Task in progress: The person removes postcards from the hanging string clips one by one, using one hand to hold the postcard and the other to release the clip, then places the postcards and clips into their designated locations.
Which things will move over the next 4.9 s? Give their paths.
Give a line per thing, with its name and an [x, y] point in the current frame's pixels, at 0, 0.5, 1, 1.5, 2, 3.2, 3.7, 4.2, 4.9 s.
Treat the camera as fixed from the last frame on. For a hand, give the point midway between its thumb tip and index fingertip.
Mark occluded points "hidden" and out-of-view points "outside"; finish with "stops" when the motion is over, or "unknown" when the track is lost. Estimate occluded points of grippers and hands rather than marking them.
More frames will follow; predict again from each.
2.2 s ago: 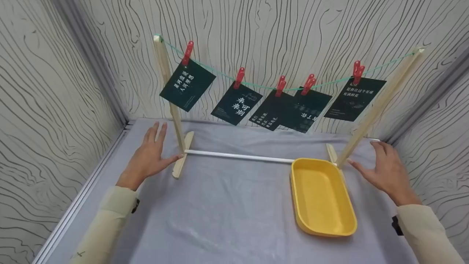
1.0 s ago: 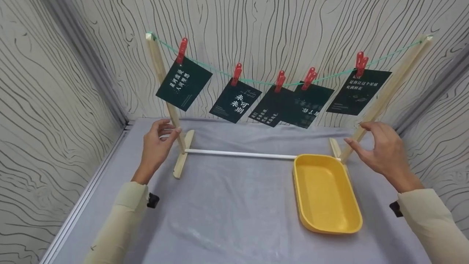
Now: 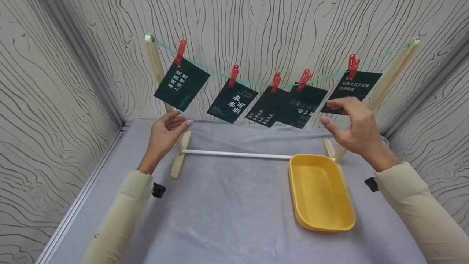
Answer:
left hand: [192, 123] [190, 116] [188, 112] [188, 108] [188, 107] [188, 109] [189, 112] stops
right hand: [330, 118] [312, 103] [295, 97] [280, 92] [266, 85] [234, 62] [222, 63] [214, 59] [198, 61]

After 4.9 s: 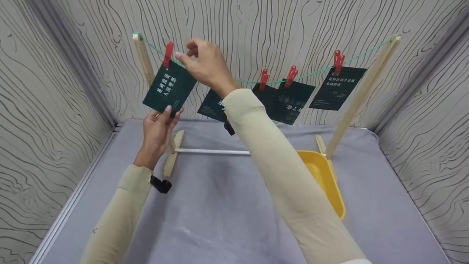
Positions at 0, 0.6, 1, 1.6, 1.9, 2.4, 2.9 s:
right hand: [186, 59] [176, 55] [175, 53] [176, 54] [176, 55] [177, 50] [178, 47]

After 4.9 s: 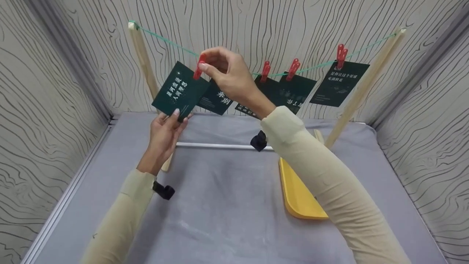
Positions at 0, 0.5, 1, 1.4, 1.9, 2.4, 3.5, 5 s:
dark green postcard with two lines of white text: [181, 91] [188, 98] [196, 109] [203, 122] [215, 137] [224, 154] [233, 176] [246, 193]
red plastic clip: [200, 67] [205, 79] [222, 99] [235, 112] [248, 122] [265, 131] [279, 146] [289, 156]
left hand: [185, 113] [190, 118] [194, 127] [199, 139] [209, 150] [216, 158] [226, 171] [244, 180]
right hand: [206, 69] [210, 79] [227, 98] [240, 113] [253, 121] [269, 132] [283, 147] [291, 164]

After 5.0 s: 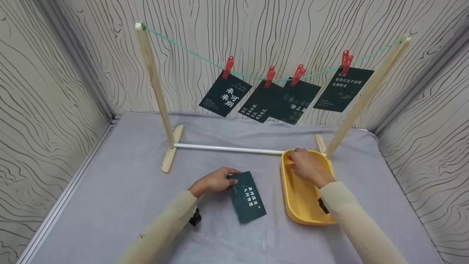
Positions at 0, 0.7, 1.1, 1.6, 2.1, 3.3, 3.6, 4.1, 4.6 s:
dark green postcard with two lines of white text: [247, 197] [250, 194] [249, 195] [248, 192] [249, 188] [251, 189] stops
red plastic clip: [290, 161] hidden hidden hidden hidden hidden hidden [298, 168] [298, 168]
left hand: [244, 184] [250, 180] [249, 182] [250, 179] [253, 174] [253, 177] stops

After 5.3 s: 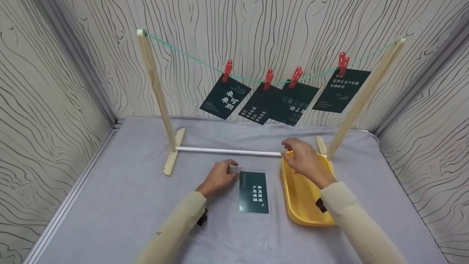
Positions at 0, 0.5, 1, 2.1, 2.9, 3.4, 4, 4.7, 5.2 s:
left hand: [243, 175] [242, 170] [244, 167] [236, 158] [231, 150] [229, 143] [227, 137] [225, 127] [224, 126]
right hand: [286, 156] [284, 151] [281, 146] [274, 135] [267, 124] [264, 113] [258, 99] [246, 82] [242, 82]

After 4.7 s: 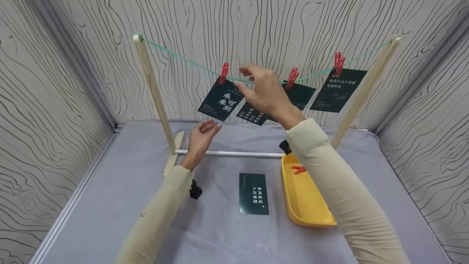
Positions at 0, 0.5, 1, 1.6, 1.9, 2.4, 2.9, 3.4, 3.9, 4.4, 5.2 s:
dark green postcard with four large white characters: [222, 99] [222, 99] [222, 99] [222, 99] [227, 100] [228, 105] [228, 107] [228, 109] [228, 110] [229, 112] [228, 119]
red plastic clip: [224, 73] [224, 73] [224, 73] [225, 73] [226, 73] [225, 76] [226, 77] [224, 82] [225, 82] [228, 75] [232, 68]
left hand: [223, 129] [222, 128] [224, 126] [223, 122] [227, 122] [226, 124] [227, 127] [228, 128] [228, 129] [228, 133] [227, 140]
right hand: [242, 84] [238, 84] [230, 77] [231, 71] [232, 71] [229, 75] [231, 78] [229, 82] [230, 83] [232, 78] [236, 73]

